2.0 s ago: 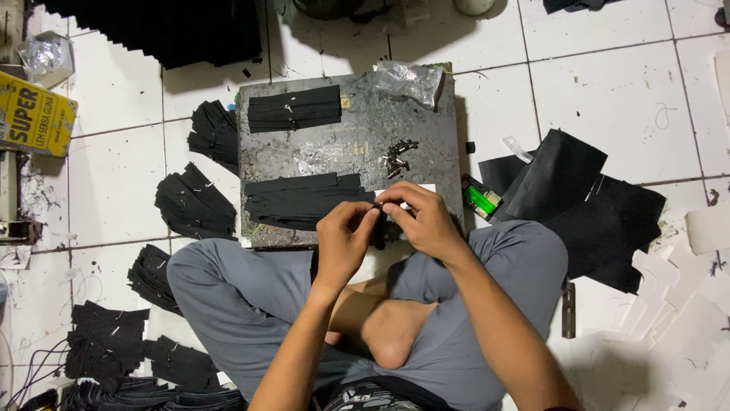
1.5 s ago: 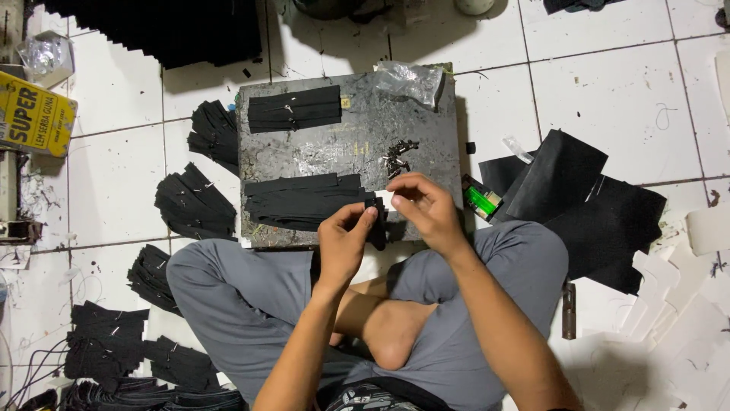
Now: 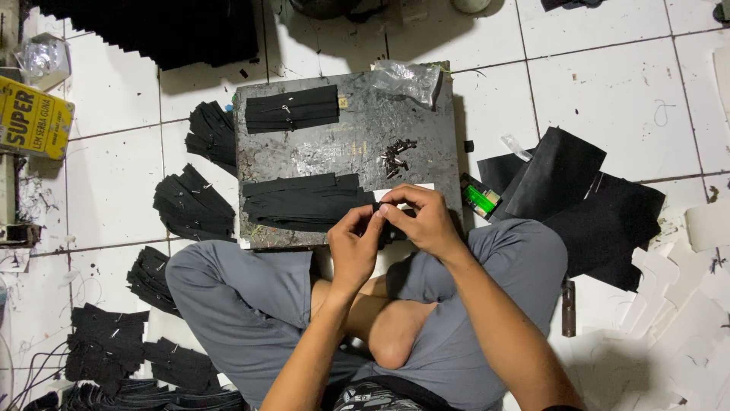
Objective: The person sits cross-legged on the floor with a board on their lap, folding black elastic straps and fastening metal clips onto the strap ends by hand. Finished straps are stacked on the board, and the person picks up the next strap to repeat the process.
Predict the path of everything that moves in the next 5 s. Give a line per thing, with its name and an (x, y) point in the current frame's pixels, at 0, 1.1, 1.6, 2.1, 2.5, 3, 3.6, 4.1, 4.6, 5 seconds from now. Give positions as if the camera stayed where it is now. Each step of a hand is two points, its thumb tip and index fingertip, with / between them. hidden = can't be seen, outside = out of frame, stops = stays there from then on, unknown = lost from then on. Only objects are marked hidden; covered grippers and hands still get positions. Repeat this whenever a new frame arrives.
black zipper strip: (384, 225) (385, 224) (387, 227) (388, 227) (387, 227) (383, 229) (369, 220) (370, 222) (363, 213) (366, 209)
left hand: (379, 215)/(382, 213) (379, 213)/(381, 211) (381, 213)/(384, 211) (382, 214)/(384, 210) (382, 215)/(385, 211) (374, 211)/(372, 199) (346, 203)/(351, 202) (355, 209)/(357, 208) (346, 204)/(348, 204) (350, 201)/(348, 209)
right hand: (383, 209)/(382, 207) (380, 209)/(379, 202) (379, 209)/(378, 203) (383, 209)/(380, 203) (384, 209)/(381, 204) (382, 213)/(383, 210) (378, 224)/(374, 218) (376, 221)/(375, 219) (377, 216)/(372, 216) (374, 212)/(372, 211)

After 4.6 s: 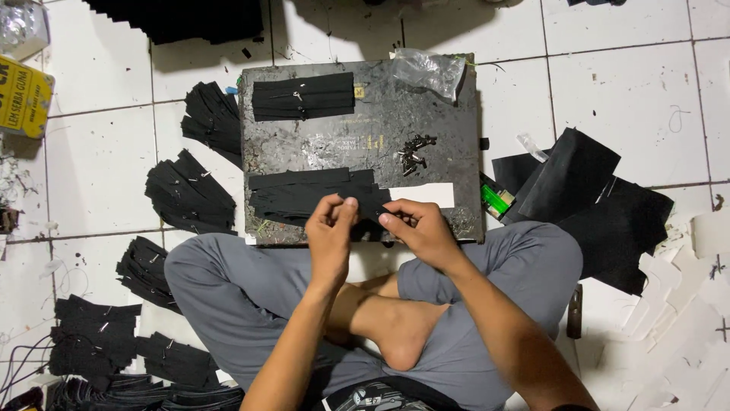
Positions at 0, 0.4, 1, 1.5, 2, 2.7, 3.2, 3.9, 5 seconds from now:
black zipper strip: (370, 212) (370, 207) (320, 159) (296, 93) stops
small metal zipper slider: hidden hidden (325, 159) (292, 99) stops
left hand: (351, 202)/(353, 202) (355, 198)/(352, 207) (286, 149)/(283, 155) (266, 113)/(256, 100) (270, 106)/(262, 95) (252, 117)/(252, 95) (259, 124)/(254, 99) (255, 122)/(243, 106) (346, 203)/(355, 222)
right hand: (385, 217)/(379, 216) (382, 213)/(379, 211) (385, 174)/(383, 157) (358, 99)/(354, 83) (356, 95)/(352, 90) (375, 107)/(367, 87) (375, 112)/(373, 89) (382, 152)/(377, 139) (373, 222)/(366, 223)

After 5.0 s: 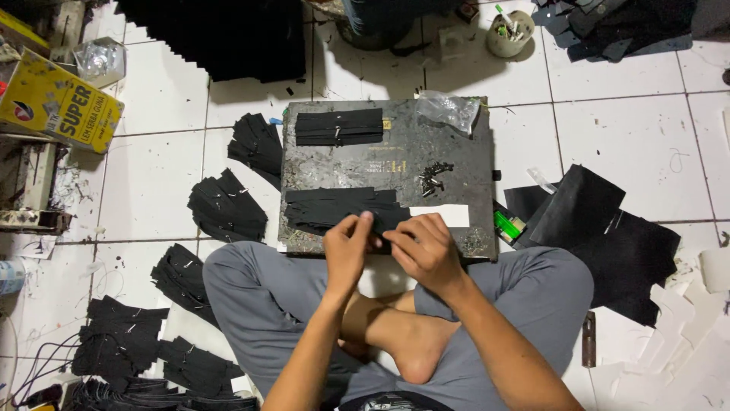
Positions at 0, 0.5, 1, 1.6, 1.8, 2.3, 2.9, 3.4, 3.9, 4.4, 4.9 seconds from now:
black zipper strip: (378, 234) (410, 241) (405, 235) (400, 237) (403, 236) (400, 235) (397, 235) (405, 230) (402, 231) (403, 237) (405, 238)
small metal zipper slider: hidden hidden hidden hidden hidden hidden (427, 173) (437, 190) (421, 214) (413, 211) (413, 216)
left hand: (367, 218)/(374, 236) (408, 245)/(413, 246) (400, 221)/(403, 219) (394, 219)/(397, 220) (401, 226)/(403, 224) (394, 228)/(393, 225) (390, 227)/(390, 223) (403, 219)/(405, 216) (399, 224)/(402, 222) (394, 224)/(394, 223) (402, 224)/(401, 223)
right hand: (392, 235)/(387, 235) (414, 217)/(411, 207) (410, 225)/(408, 217) (404, 220)/(403, 219) (407, 221)/(406, 219) (404, 218)/(401, 219) (431, 179)/(429, 172) (441, 199)/(438, 179) (430, 205)/(424, 195) (420, 213)/(415, 203) (420, 218)/(417, 208)

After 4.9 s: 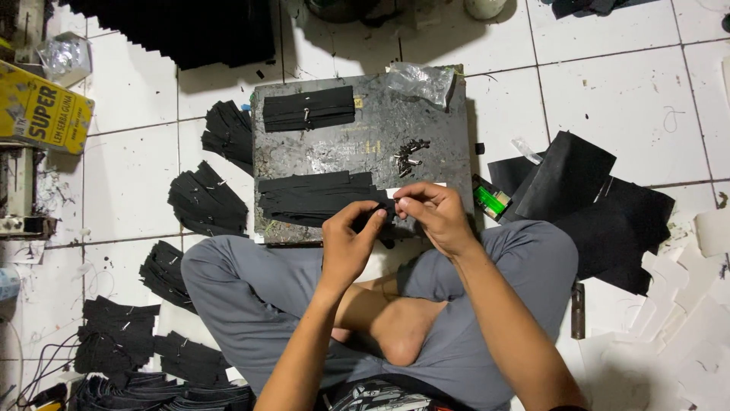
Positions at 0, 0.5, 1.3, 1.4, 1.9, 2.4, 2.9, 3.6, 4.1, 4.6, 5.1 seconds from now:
small metal zipper slider: (395, 202) (389, 207) (382, 207) (381, 204) (380, 207) (380, 207) (382, 206) hidden hidden hidden hidden
right hand: (401, 203)/(398, 194) (394, 207)/(393, 200) (387, 213)/(384, 203) (385, 211)/(384, 199) (388, 210)/(382, 206) (385, 212)/(378, 204) (385, 212)/(382, 201) (382, 219)/(379, 210) (383, 215)/(382, 213) (381, 216)/(381, 212) (384, 210)/(384, 206)

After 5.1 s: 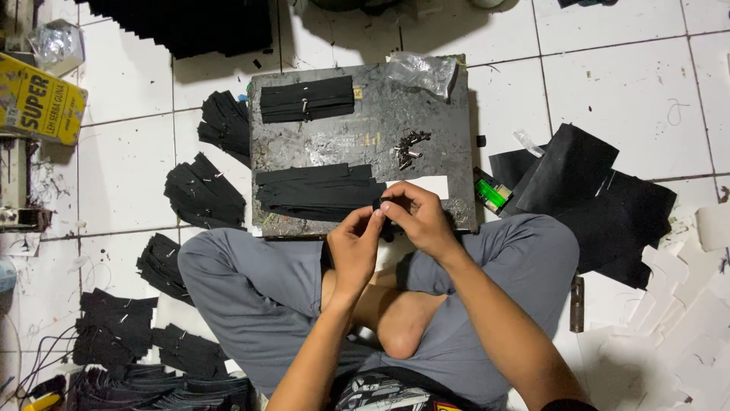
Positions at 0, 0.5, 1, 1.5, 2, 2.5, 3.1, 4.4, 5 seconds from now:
black zipper strip: (387, 224) (385, 225) (382, 221) (384, 226) (383, 226) (364, 215) (366, 218) (361, 220) (357, 219)
left hand: (379, 215)/(381, 210) (378, 213)/(380, 210) (362, 209)/(375, 208) (377, 217)/(377, 215) (372, 213)/(374, 213) (342, 205)/(349, 205) (349, 212)/(353, 211) (347, 213)/(350, 222) (323, 213)/(331, 218)
right hand: (383, 207)/(383, 202) (380, 209)/(382, 205) (387, 200)/(385, 200) (382, 206)/(380, 202) (379, 221)/(380, 220) (383, 223)/(378, 216) (382, 225)/(376, 221) (376, 225)/(373, 225) (383, 226)/(379, 228)

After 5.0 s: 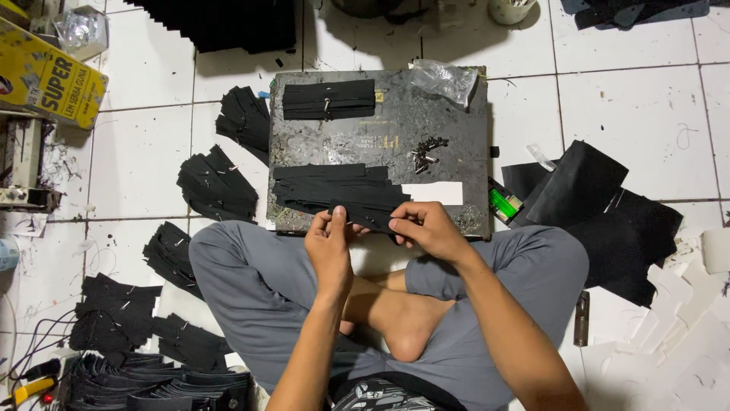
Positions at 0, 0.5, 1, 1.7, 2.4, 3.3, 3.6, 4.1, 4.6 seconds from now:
black zipper strip: (368, 218) (366, 223) (359, 218) (389, 227) (393, 229) (387, 221) (391, 217) stops
small metal zipper slider: hidden hidden hidden (398, 198) (420, 189) (405, 187) (407, 207) (398, 198) (391, 204)
left hand: (336, 210)/(343, 216) (353, 209)/(353, 211) (349, 194)/(351, 198) (386, 228)/(382, 207) (393, 234)/(390, 219) (385, 209)/(388, 205) (385, 209)/(390, 206) (387, 208)/(390, 209) (382, 210)/(383, 213)
right hand: (394, 226)/(390, 228) (378, 235)/(375, 240) (374, 237)/(369, 230) (398, 207)/(398, 190) (423, 189)/(422, 177) (410, 195)/(408, 185) (409, 196)/(409, 187) (405, 197)/(403, 192) (398, 207)/(396, 200)

